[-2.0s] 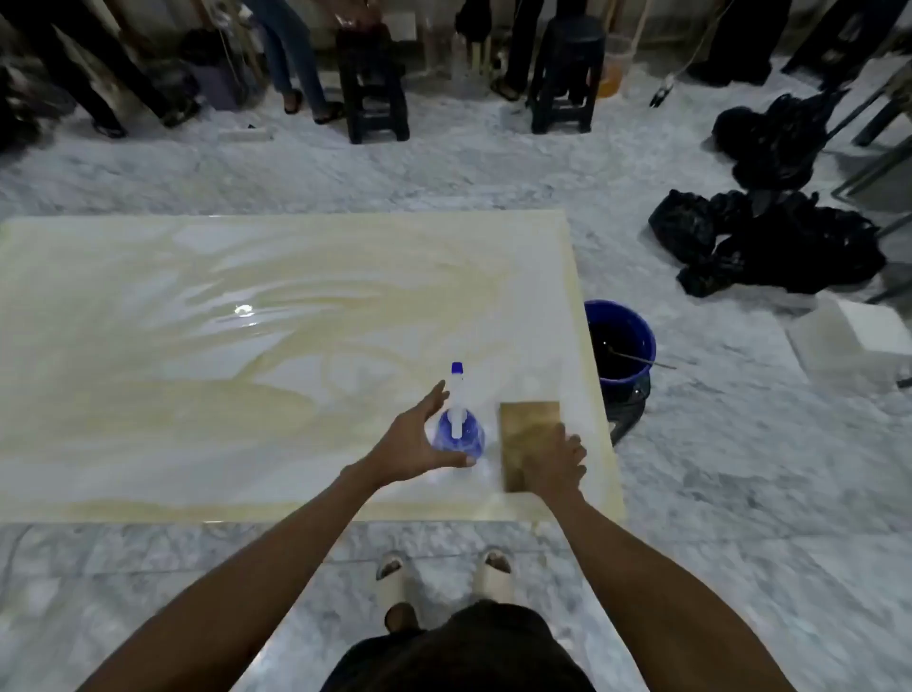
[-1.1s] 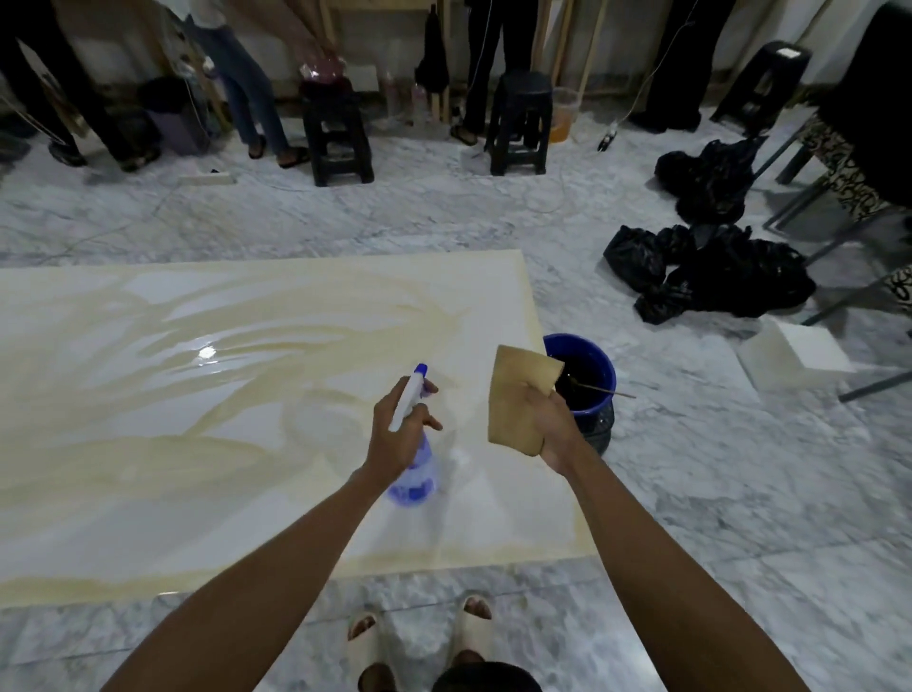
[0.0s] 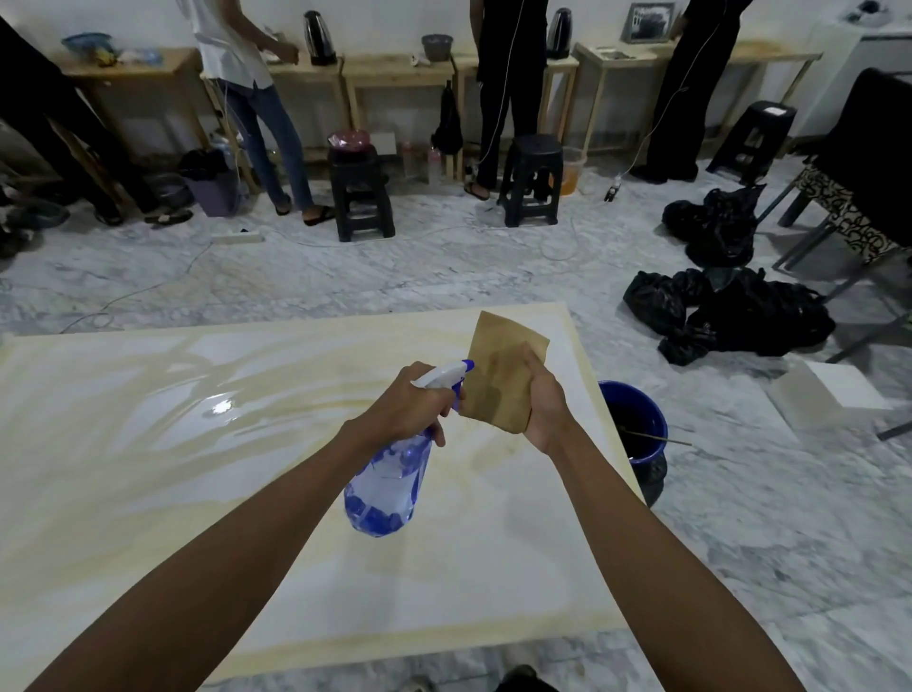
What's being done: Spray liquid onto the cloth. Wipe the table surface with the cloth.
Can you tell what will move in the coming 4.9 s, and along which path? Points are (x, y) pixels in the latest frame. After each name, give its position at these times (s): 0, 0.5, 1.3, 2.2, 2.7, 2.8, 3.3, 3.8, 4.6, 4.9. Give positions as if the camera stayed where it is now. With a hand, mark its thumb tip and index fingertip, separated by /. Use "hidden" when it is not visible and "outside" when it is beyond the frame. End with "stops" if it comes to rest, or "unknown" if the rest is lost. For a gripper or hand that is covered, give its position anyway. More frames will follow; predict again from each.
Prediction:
blue spray bottle: (396, 461) (458, 395) (462, 408) (426, 403) (379, 499) (365, 516) (343, 402) (317, 478) (304, 389) (281, 439)
tan folded cloth: (502, 371) (538, 369) (525, 384) (476, 327) (492, 528) (458, 563) (438, 312) (433, 474) (400, 329) (395, 402)
left hand: (447, 398)/(447, 412) (492, 344)/(497, 355) (467, 353)/(477, 364) (431, 351)/(441, 356) (400, 434)/(410, 441) (392, 446)/(405, 452) (359, 348)/(368, 354) (342, 423)/(354, 428) (315, 340)/(327, 344) (297, 386)/(310, 386)
right hand: (523, 347)/(493, 359) (543, 345)/(532, 361) (517, 402)/(509, 384) (469, 336)/(469, 320) (477, 556)/(468, 533) (475, 560)/(465, 560) (431, 319)/(432, 307) (425, 505)/(419, 476) (394, 339)/(398, 324) (388, 432)/(383, 399)

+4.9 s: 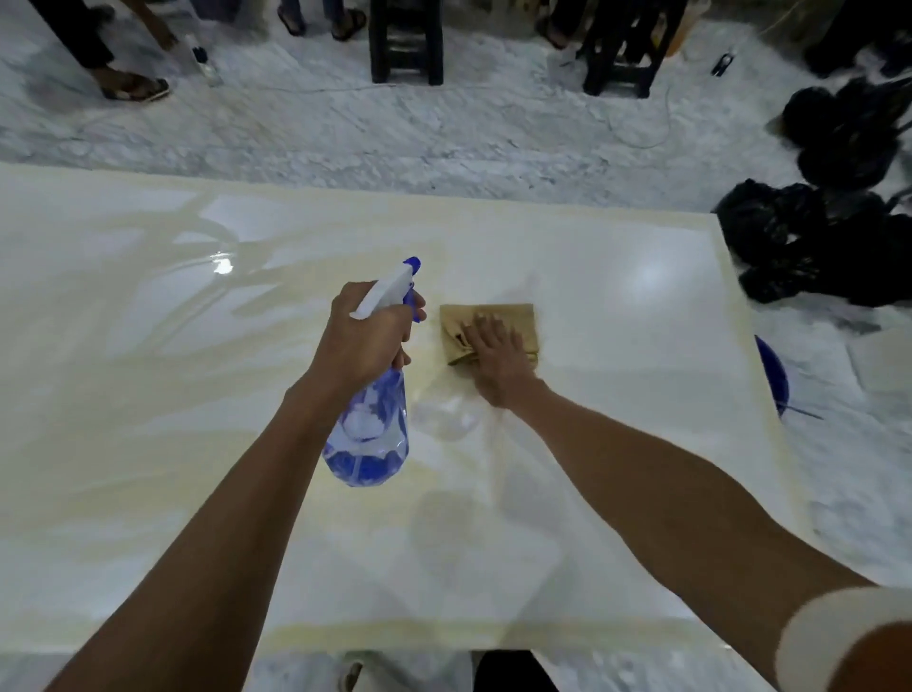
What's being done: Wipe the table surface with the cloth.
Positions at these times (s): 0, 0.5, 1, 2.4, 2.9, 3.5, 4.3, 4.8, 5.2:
blue spray bottle: (373, 399) (315, 618) (288, 339) (169, 391) (104, 617) outside (25, 562) (130, 365) (29, 531)
tan folded cloth: (487, 331) (488, 584) (423, 191) (382, 242) (389, 506) (209, 600) (271, 398) (338, 248) (315, 439)
left hand: (397, 318)/(417, 321) (370, 511)/(383, 523) (315, 241)/(330, 255) (196, 298)/(215, 306) (162, 509)/(194, 510) outside (105, 425)/(128, 446) (161, 278)/(189, 288) (98, 422)/(110, 433)
right hand: (475, 368)/(472, 323) (487, 623)/(476, 568) (446, 211)/(440, 206) (378, 260)/(373, 232) (379, 550)/(376, 495) (268, 598)/(221, 555) (284, 357)/(272, 365) (314, 269)/(318, 241) (284, 481)/(295, 432)

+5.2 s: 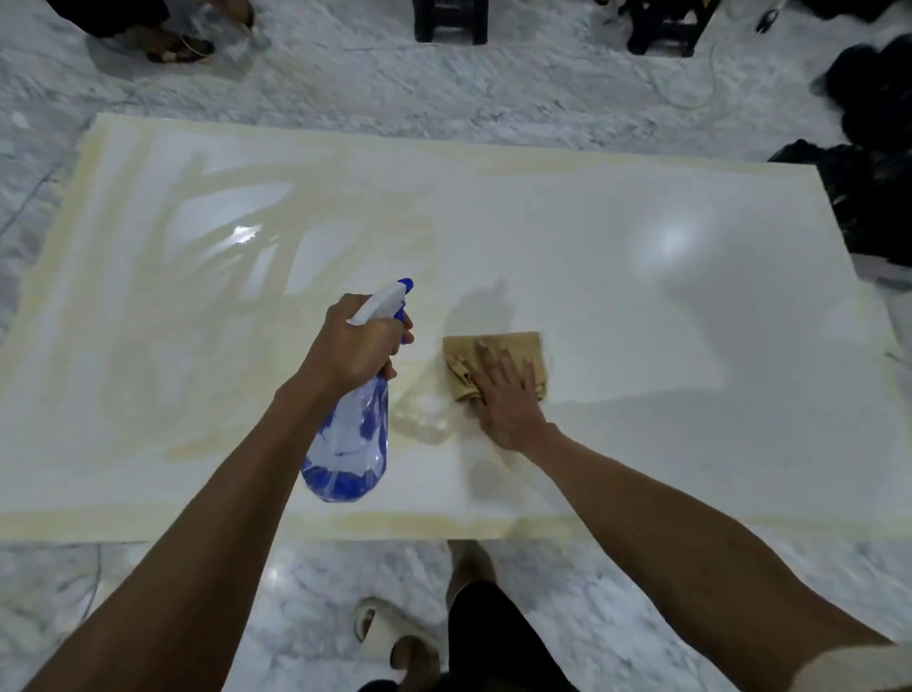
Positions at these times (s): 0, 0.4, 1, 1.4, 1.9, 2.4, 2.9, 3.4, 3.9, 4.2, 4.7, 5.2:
blue spray bottle: (355, 414) (342, 487) (287, 302) (221, 483) (173, 337) (182, 299) (127, 484) (101, 274) (102, 327) (37, 470) outside (47, 300)
tan folded cloth: (493, 364) (496, 417) (423, 215) (424, 486) (386, 184) (375, 230) (368, 473) (310, 126) (320, 269) (317, 460) (293, 231) (283, 207)
left hand: (395, 328)/(404, 337) (398, 384)/(406, 396) (311, 225)/(326, 235) (283, 388)/(295, 403) (221, 235)/(243, 253) (214, 214)/(237, 234) (177, 394)/(207, 397) (124, 178)/(155, 194) (128, 247)/(163, 255) (73, 381)/(125, 379) outside/(42, 259) (76, 218)/(97, 228)
right hand: (473, 399)/(467, 360) (505, 415)/(497, 412) (406, 247)/(405, 213) (400, 529)/(400, 478) (396, 206)/(399, 199) (358, 263)/(359, 227) (350, 501)/(359, 466) (324, 144)/(326, 136) (295, 300)/(306, 269) (300, 508)/(292, 456) (290, 216)/(299, 218) (267, 236)/(268, 204)

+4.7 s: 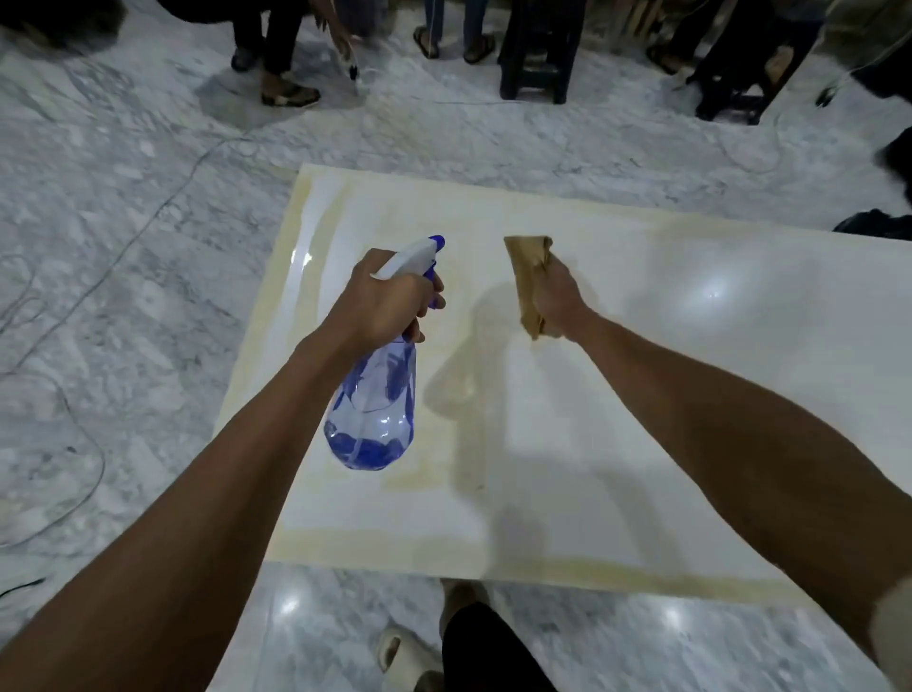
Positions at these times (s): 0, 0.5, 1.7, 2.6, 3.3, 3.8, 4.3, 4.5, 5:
blue spray bottle: (378, 380) (353, 332) (100, 658) (248, 430) (274, 306) (174, 505) (183, 335) (211, 305) (157, 408)
tan folded cloth: (527, 281) (467, 253) (395, 405) (391, 316) (436, 245) (406, 491) (419, 233) (404, 200) (373, 396)
left hand: (422, 289)/(430, 306) (378, 263)/(390, 273) (206, 518)/(201, 549) (307, 332)/(313, 342) (316, 241)/(322, 253) (247, 412)/(257, 430) (232, 253)/(240, 272) (247, 237)/(250, 252) (208, 326)/(220, 342)
right hand: (535, 270)/(527, 270) (451, 278)/(450, 249) (420, 382)/(388, 365) (413, 282)/(380, 290) (412, 262)/(421, 236) (375, 517)/(393, 474) (415, 213)/(417, 226) (387, 204)/(401, 199) (342, 428)/(351, 387)

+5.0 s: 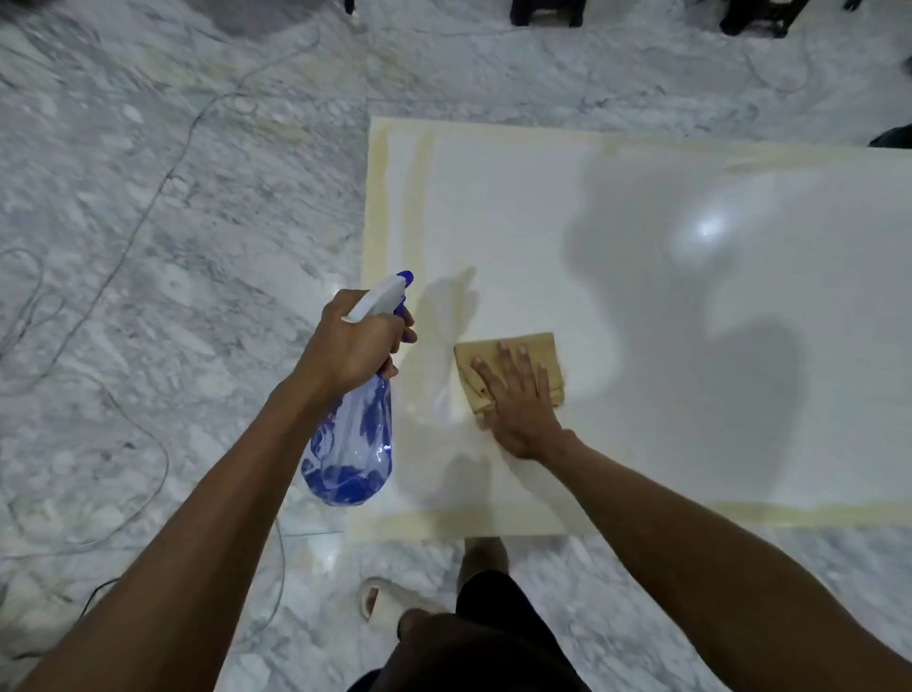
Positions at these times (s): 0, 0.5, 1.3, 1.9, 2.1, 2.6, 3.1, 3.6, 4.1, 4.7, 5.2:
blue spray bottle: (355, 414) (335, 400) (312, 420) (284, 349) (290, 280) (252, 366) (152, 667) (157, 555) (211, 417) (214, 179) (224, 193)
tan folded cloth: (509, 372) (536, 329) (468, 397) (459, 180) (436, 138) (440, 316) (422, 464) (386, 324) (381, 226) (406, 62) (403, 123)
left hand: (390, 319)/(404, 335) (382, 301)/(391, 318) (334, 326)/(357, 328) (316, 245)/(329, 263) (308, 196)/(326, 204) (275, 279)/(298, 280) (224, 539)/(241, 554) (238, 422)/(256, 440) (274, 285)/(288, 302) (271, 82)/(267, 107) (262, 133)/(266, 142)
right hand: (484, 409)/(479, 365) (545, 306)/(539, 315) (442, 440)/(440, 392) (457, 193)/(454, 189) (423, 159)/(421, 135) (420, 357)/(415, 327) (416, 450)/(410, 445) (434, 300)/(386, 291) (420, 185)/(372, 191) (402, 58)/(400, 83) (380, 144)/(384, 119)

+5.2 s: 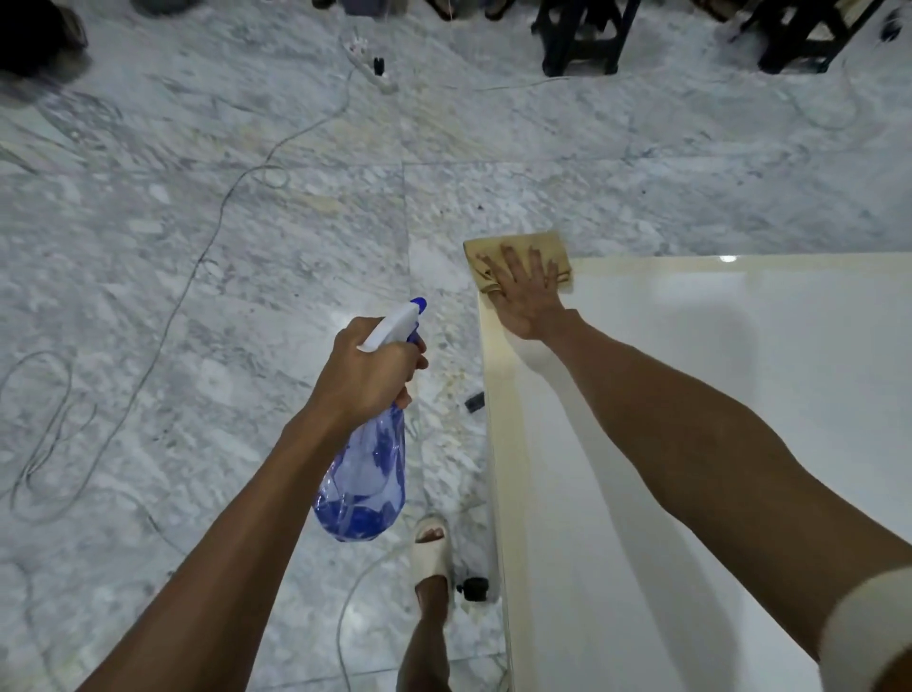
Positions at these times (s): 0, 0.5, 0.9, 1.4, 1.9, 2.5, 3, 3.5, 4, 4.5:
blue spray bottle: (366, 445) (381, 590) outside outside outside hidden outside outside (299, 644) (327, 644)
tan folded cloth: (517, 263) (514, 322) (531, 436) outside outside outside (553, 669) (533, 371) (478, 309) (493, 297)
left hand: (403, 351)/(414, 369) (415, 466)/(433, 485) (461, 648)/(487, 661) outside outside unknown
right hand: (491, 289)/(491, 256) (491, 357)/(483, 321) (496, 485)/(498, 433) outside outside outside (645, 632)/(531, 614) (528, 342)/(519, 361) (449, 299)/(477, 262) (464, 291)/(497, 258)

